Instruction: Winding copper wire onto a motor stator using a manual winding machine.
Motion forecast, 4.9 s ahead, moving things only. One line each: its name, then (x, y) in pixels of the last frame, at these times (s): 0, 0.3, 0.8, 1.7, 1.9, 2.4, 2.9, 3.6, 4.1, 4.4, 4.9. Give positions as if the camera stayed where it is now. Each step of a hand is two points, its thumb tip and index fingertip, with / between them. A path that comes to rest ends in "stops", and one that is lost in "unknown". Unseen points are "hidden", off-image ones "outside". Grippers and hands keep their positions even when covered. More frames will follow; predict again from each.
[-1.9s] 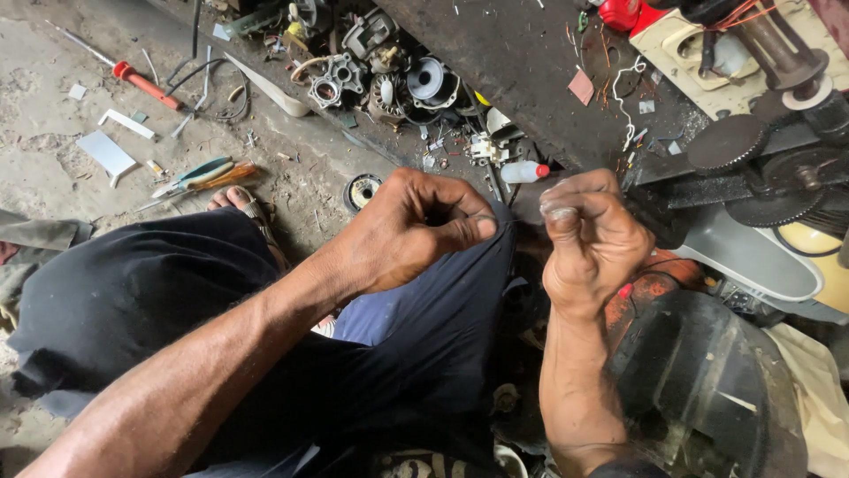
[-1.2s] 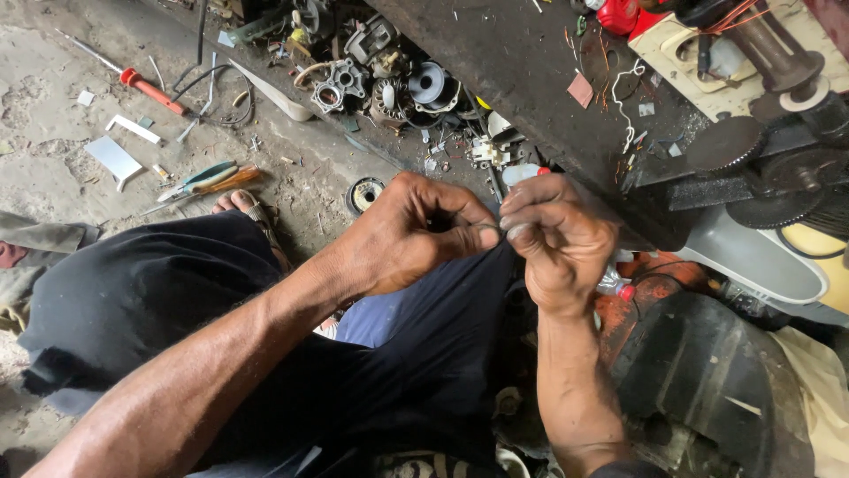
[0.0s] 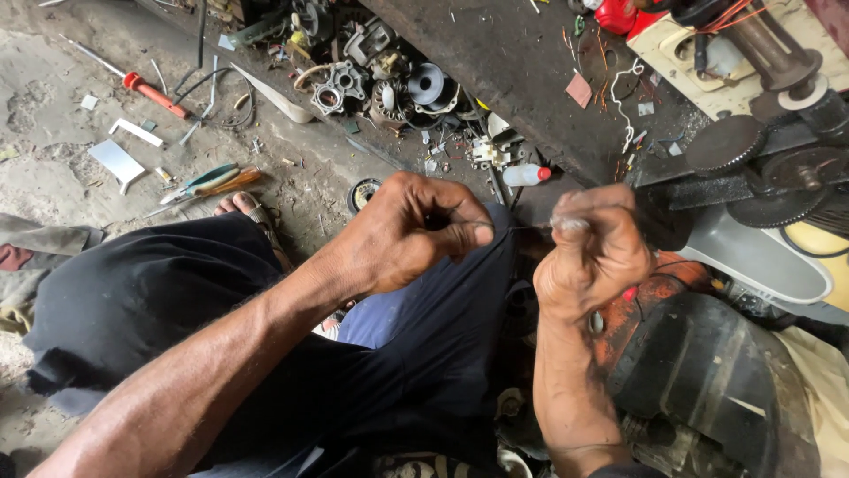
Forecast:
thin copper wire: (523, 227) (494, 231) (516, 229) (497, 228) (493, 225) (486, 215) (486, 197) (513, 192) (593, 117) (621, 113) (647, 156)
motor stator with copper coils: hidden hidden hidden hidden hidden hidden outside outside (574, 12) (573, 19) outside
left hand: (484, 239)/(480, 248) (487, 242)/(482, 249) (482, 240)/(480, 248) (478, 241)/(476, 248) (483, 241)/(481, 243) (469, 225)/(473, 230) (442, 200)/(452, 196) (499, 200)/(496, 205) (584, 124)/(576, 135) (607, 128)/(606, 125) (629, 160)/(629, 153)
right hand: (566, 211)/(564, 221) (503, 229)/(510, 216) (552, 214)/(548, 220) (504, 233)/(509, 199) (503, 215)/(504, 215) (495, 223)/(489, 234) (531, 215)/(525, 209) (703, 151)/(707, 133) (706, 131)/(698, 76) (725, 130)/(689, 90) (678, 218)/(705, 155)

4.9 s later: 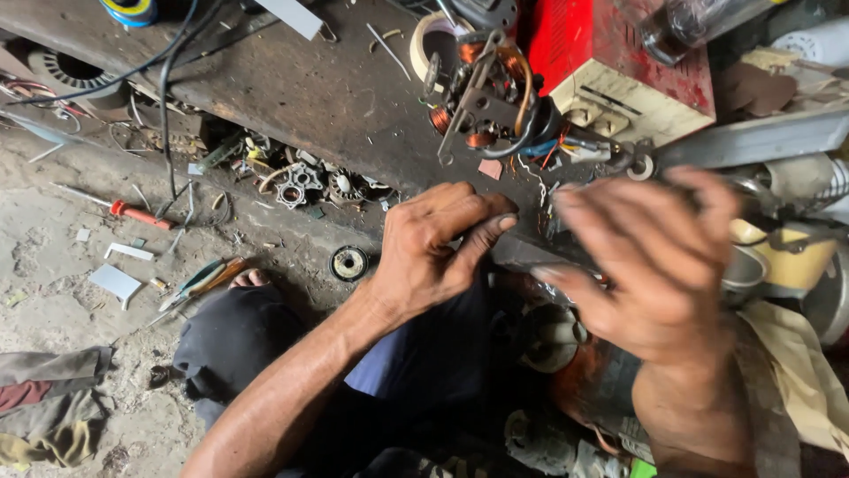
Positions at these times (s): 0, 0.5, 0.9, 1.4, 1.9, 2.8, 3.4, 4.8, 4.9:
thin copper wire: (520, 215) (538, 186) (519, 220) (509, 192) (509, 189) (512, 187) (487, 193) (437, 101) (429, 98)
left hand: (507, 221)/(506, 215) (491, 190)/(492, 185) (474, 208)/(477, 203) (472, 191)/(474, 183) (468, 192)/(469, 188) (466, 198)/(468, 194) (465, 204)/(468, 200) (426, 105)/(425, 100) (422, 102)/(417, 96)
right hand: (556, 262)/(565, 206) (595, 193)/(599, 191) (578, 213)/(575, 220) (556, 186)/(553, 194) (562, 179)/(559, 191) (569, 170)/(572, 179) (533, 209)/(557, 169) (478, 180)/(475, 176) (454, 161)/(441, 146)

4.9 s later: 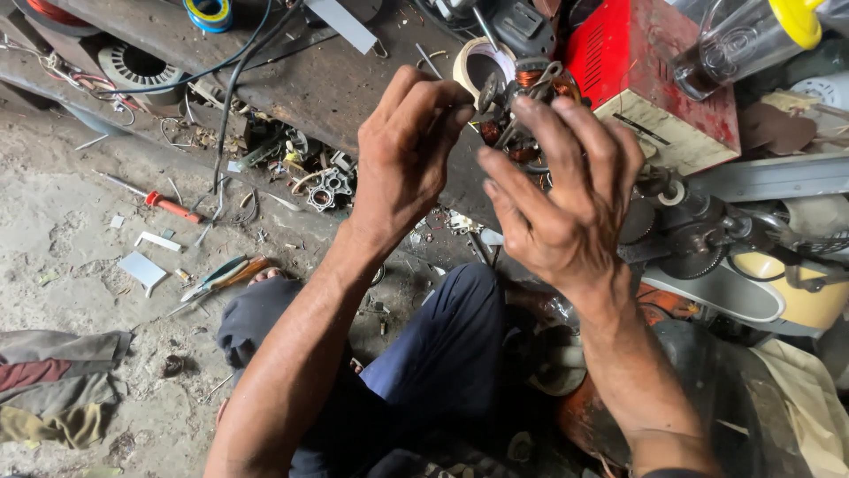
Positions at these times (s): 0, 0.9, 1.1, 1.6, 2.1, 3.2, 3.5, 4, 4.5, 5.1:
thin copper wire: (478, 106) (478, 118) (488, 113) (484, 102) (485, 101) (463, 135) (452, 139) (432, 150) (415, 167) (377, 176)
motor stator with copper coils: (528, 112) (529, 104) (536, 102) (532, 105) (532, 106) (519, 90) stops
left hand: (471, 110)/(467, 104) (470, 124)/(469, 119) (482, 119)/(479, 117) (477, 108)/(477, 116) (477, 107)/(478, 116) (451, 161)/(453, 166) (439, 173)/(440, 179) (417, 181)/(421, 190) (397, 182)/(402, 190) (370, 192)/(366, 185)
right hand: (490, 168)/(481, 152) (495, 146)/(493, 110) (510, 135)/(508, 106) (525, 131)/(522, 118) (500, 143)/(528, 81) (563, 98)/(561, 18) (614, 149)/(624, 107) (387, 287)/(383, 265) (359, 278)/(366, 266) (335, 315)/(347, 326)

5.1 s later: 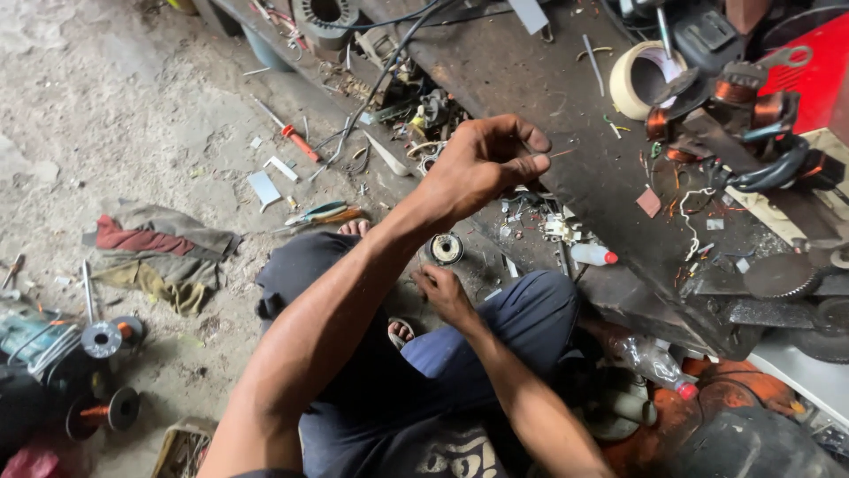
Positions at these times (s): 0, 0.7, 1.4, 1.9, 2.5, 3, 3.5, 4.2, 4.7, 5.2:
thin copper wire: (562, 151) (469, 276) (511, 246) (651, 140) (692, 107) (691, 83) (677, 99) (672, 110) (674, 109) (680, 117)
motor stator with copper coils: (716, 114) (716, 114) (716, 114) (716, 114) (716, 114) (716, 114) (638, 134) (670, 138) (668, 126) (671, 130)
winding machine crank handle: outside outside outside outside outside outside outside (788, 354) outside (848, 387)
thin pale wire guide tube: (421, 266) (469, 263) (500, 255) (621, 162) (687, 106) (687, 83) (672, 100) (667, 110) (669, 111) (676, 118)
left hand: (551, 163)/(545, 157) (472, 282)/(470, 277) (514, 260)/(508, 254) (603, 191)/(615, 177) (676, 117)/(691, 110) (638, 102)/(689, 83) (629, 124)/(664, 107) (635, 129)/(669, 111) (633, 131)/(662, 117) (638, 135)/(666, 120)
right hand: (414, 275)/(419, 290) (451, 302)/(447, 306) (483, 281)/(481, 263) (483, 270)/(478, 257) (487, 249)/(482, 237) (773, 318)/(781, 319) outside (773, 355)/(776, 345) outside unknown

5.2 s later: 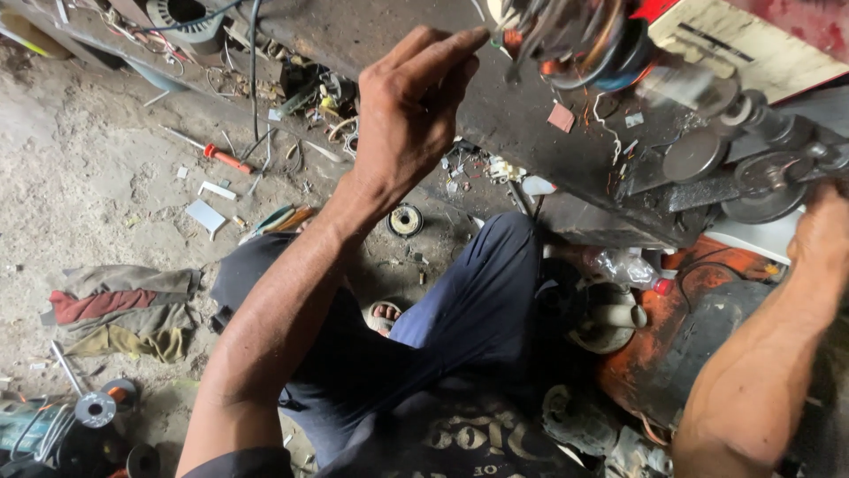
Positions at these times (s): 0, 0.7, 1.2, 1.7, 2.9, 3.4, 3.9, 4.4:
motor stator with copper coils: (569, 26) (579, 29) (567, 39) (556, 48) (570, 13) (570, 29) (573, 15) (578, 26)
winding machine crank handle: (812, 238) (798, 254) (798, 220) (798, 184) (773, 247) (836, 173) (755, 240) (842, 207)
left hand: (471, 61)/(487, 34) (470, 57)/(486, 27) (469, 65)/(488, 34) (461, 60)/(481, 29) (463, 69)/(479, 34) (463, 77)/(479, 42) stops

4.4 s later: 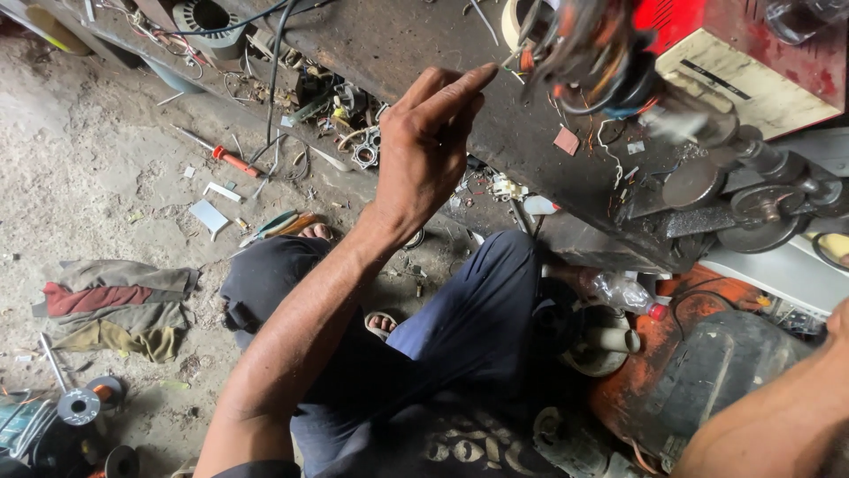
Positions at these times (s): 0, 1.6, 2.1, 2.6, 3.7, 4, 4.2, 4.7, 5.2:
motor stator with copper coils: (584, 53) (585, 48) (590, 53) (596, 45) (588, 42) (586, 42) (590, 36) (581, 43) (569, 46)
winding machine crank handle: (830, 239) (818, 206) (817, 275) (826, 210) (828, 203) (829, 201) (798, 226) (833, 245) (744, 254)
right hand: (832, 247)/(827, 234) (795, 236)/(786, 214) (815, 298)/(821, 276) (822, 235)/(816, 229) unknown

